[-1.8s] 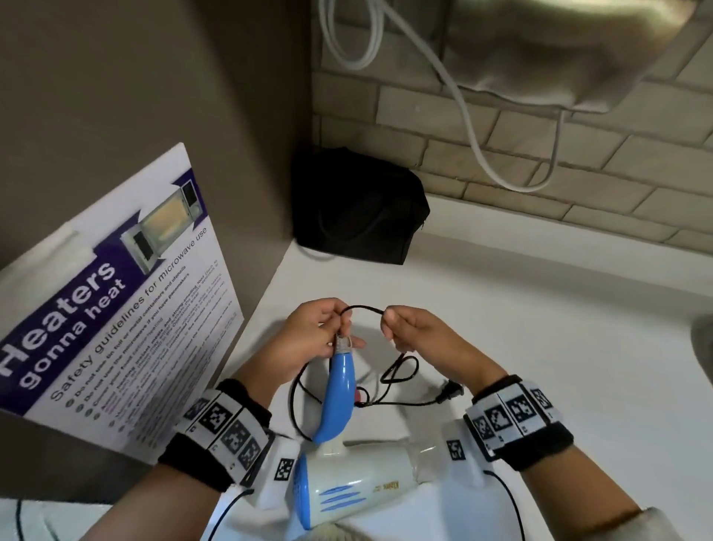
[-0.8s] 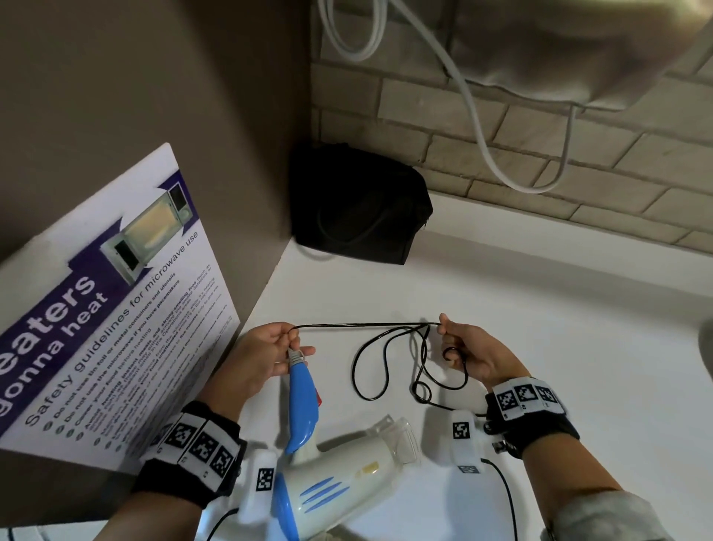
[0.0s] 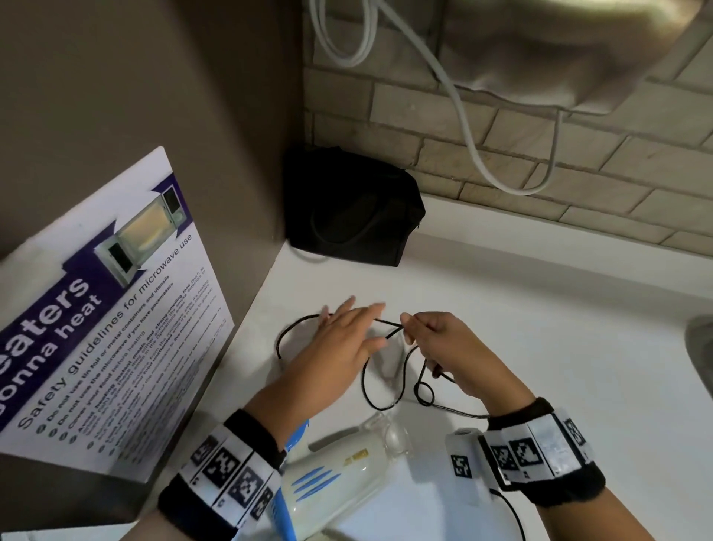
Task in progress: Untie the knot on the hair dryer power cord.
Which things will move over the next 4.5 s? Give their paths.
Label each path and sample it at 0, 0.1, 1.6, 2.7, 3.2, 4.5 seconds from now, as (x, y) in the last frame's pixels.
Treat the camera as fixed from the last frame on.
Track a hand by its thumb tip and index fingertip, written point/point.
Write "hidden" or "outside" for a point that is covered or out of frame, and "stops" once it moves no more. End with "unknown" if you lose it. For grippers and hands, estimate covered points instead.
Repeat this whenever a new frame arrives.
black power cord: (396, 340) (396, 356) (367, 358) (383, 375) (392, 397) (395, 323)
left hand: (382, 334)/(386, 304) (376, 329)/(385, 333) (311, 298)/(327, 313) (305, 316)/(327, 326) (371, 428)/(386, 408) (271, 312)/(277, 336)
right hand: (402, 314)/(410, 346) (391, 321)/(401, 350) (380, 377)/(364, 379) (357, 359)/(337, 336) (378, 376)/(362, 366) (412, 329)/(413, 333)

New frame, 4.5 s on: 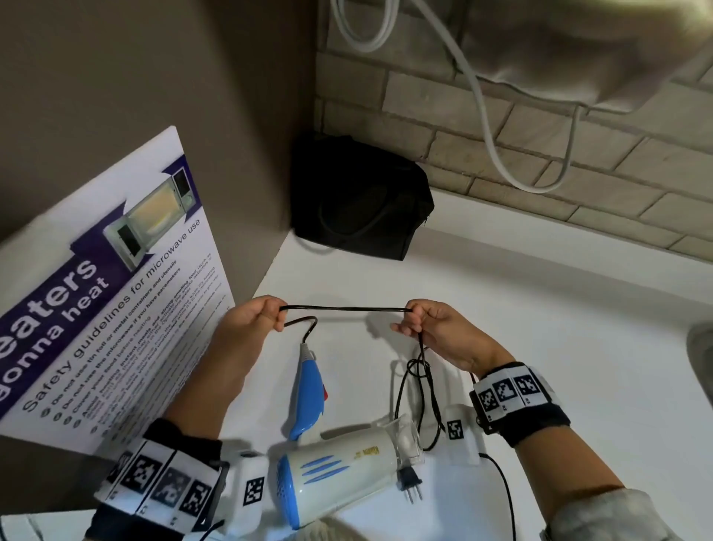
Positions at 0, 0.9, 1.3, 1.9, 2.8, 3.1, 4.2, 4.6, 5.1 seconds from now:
black power cord: (401, 318) (418, 326) (413, 338) (395, 318) (370, 282) (372, 298) (403, 318) (404, 319) (398, 332)
left hand: (277, 302)/(282, 326) (371, 304)/(376, 281) (364, 310)/(382, 325) (323, 273)/(351, 289) (272, 306)/(271, 292) (271, 330)/(275, 313) (376, 305)/(389, 327) (394, 308)/(401, 332) (388, 302)/(393, 323)
right hand: (417, 324)/(419, 328) (417, 304)/(409, 326) (413, 315)/(406, 343) (439, 289)/(409, 294) (458, 279)/(457, 302) (460, 294)/(457, 312) (440, 285)/(414, 301) (421, 294)/(383, 293) (397, 305)/(391, 339)

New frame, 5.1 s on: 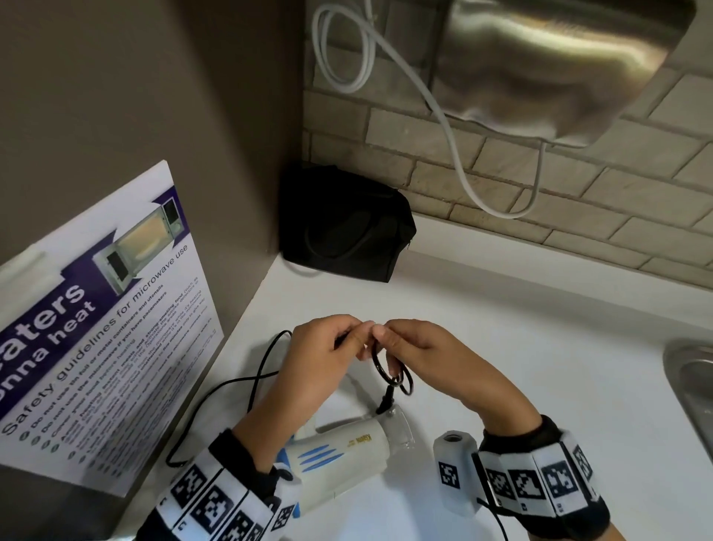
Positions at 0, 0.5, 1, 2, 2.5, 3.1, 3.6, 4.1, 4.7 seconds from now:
black power cord: (379, 351) (366, 326) (353, 314) (355, 318) (368, 308) (376, 324) (363, 315) (338, 312) (329, 299)
left hand: (369, 322)/(374, 343) (308, 292)/(320, 312) (275, 295)/(290, 310) (271, 316)/(282, 327) (313, 334)/(319, 328) (346, 334)/(365, 348) (314, 321)/(326, 334) (274, 324)/(282, 322) (313, 388)/(293, 352)
right hand: (377, 325)/(372, 359) (383, 328)/(387, 354) (402, 318)/(394, 343) (436, 319)/(434, 320) (435, 305)/(433, 327) (390, 308)/(396, 339) (402, 312)/(414, 343) (415, 329)/(406, 338) (424, 319)/(407, 322)

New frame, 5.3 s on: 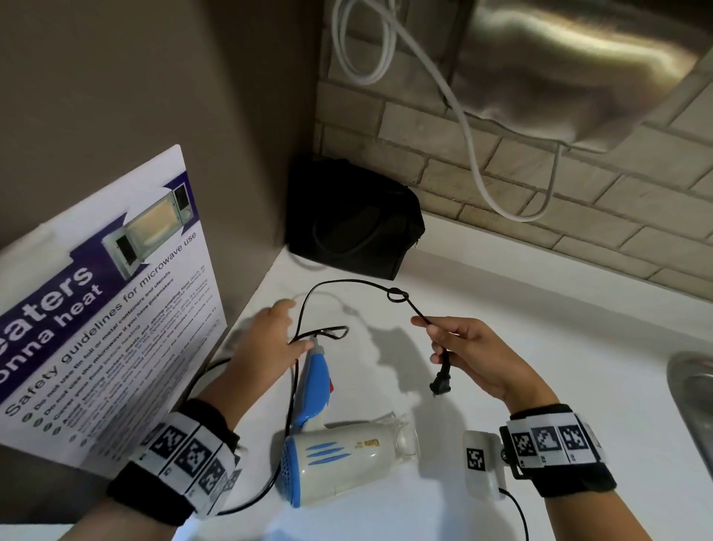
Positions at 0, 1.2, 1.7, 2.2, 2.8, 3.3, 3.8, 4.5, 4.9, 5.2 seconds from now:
black power cord: (334, 282) (392, 326) (391, 325) (390, 321) (381, 335) (368, 322) (373, 327) (368, 323) (375, 330) (368, 313)
left hand: (310, 343)/(294, 307) (389, 317)/(394, 317) (376, 312)/(381, 316) (383, 304)/(382, 313) (386, 324)/(382, 327) (341, 286)/(350, 301) (359, 304)/(365, 319) (354, 297)/(359, 300) (376, 301)/(376, 305) (339, 301)/(353, 308)
right hand: (428, 329)/(412, 323) (403, 334)/(404, 338) (404, 323)/(399, 333) (403, 320)/(400, 327) (409, 324)/(403, 326) (401, 333)/(414, 333) (396, 336)/(423, 332) (408, 324)/(402, 321) (401, 313)/(418, 329) (412, 319)/(423, 331)

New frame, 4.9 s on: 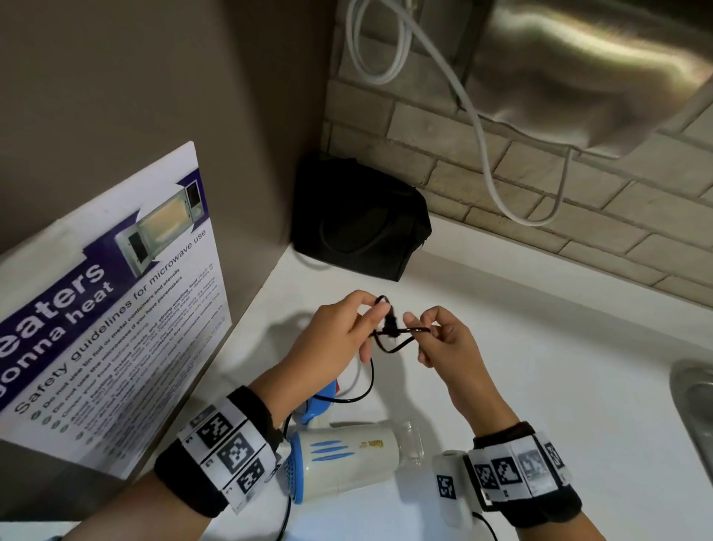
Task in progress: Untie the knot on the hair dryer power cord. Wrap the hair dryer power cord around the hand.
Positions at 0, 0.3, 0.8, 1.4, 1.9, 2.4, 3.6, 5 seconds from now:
black power cord: (382, 332) (375, 315) (371, 307) (386, 309) (373, 286) (377, 284) (345, 293) (318, 308)
left hand: (384, 303)/(384, 307) (346, 302)/(360, 309) (311, 284)/(329, 296) (341, 295)/(357, 305) (315, 261)/(331, 274) (280, 254)/(298, 268) (329, 305)/(330, 294) (378, 398)/(345, 376)
right hand: (408, 316)/(425, 332) (420, 322)/(431, 335) (427, 315)/(436, 337) (466, 273)/(415, 306) (428, 302)/(408, 310) (484, 313)/(484, 334) (478, 355)/(472, 343) (377, 326)/(358, 320)

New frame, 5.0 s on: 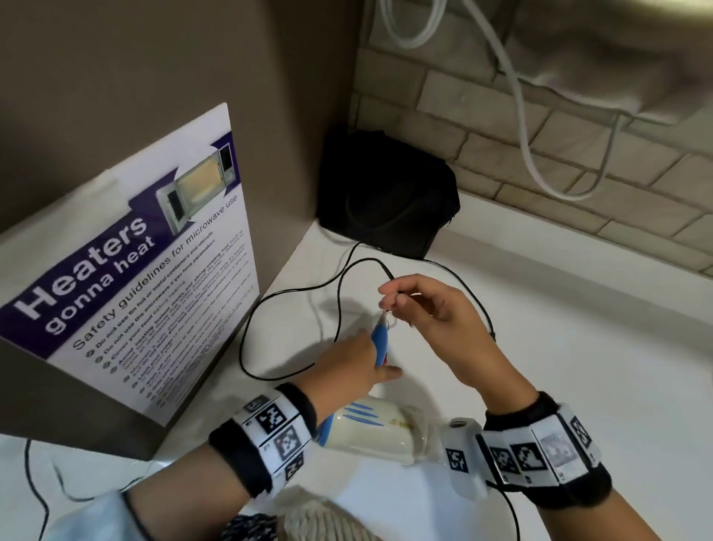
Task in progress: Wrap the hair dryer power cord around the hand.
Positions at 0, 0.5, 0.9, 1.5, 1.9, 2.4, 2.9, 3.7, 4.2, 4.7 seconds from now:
blue and white hair dryer: (365, 415) (366, 410) (361, 415) (338, 421) (332, 417) (349, 424) (356, 410) (351, 385) (342, 379) (342, 404)
black power cord: (343, 277) (368, 303) (352, 265) (395, 301) (418, 315) (423, 273) (415, 310) (407, 297) (400, 296) (401, 261)
left hand: (399, 369)/(368, 348) (397, 363)/(390, 342) (402, 289)/(427, 332) (383, 278)/(425, 321) (378, 286)/(421, 302) (397, 285)/(432, 272) (377, 231)/(392, 225) (367, 229)/(363, 205) (371, 243)/(369, 192) (411, 272)/(449, 286)
right hand: (401, 297)/(382, 289) (470, 270)/(466, 246) (443, 308)/(438, 311) (406, 317)/(399, 331) (430, 347)/(419, 354) (438, 322)/(425, 297) (438, 344)/(432, 345) (462, 322)/(444, 322) (456, 308)/(437, 307) (433, 193)/(433, 200)

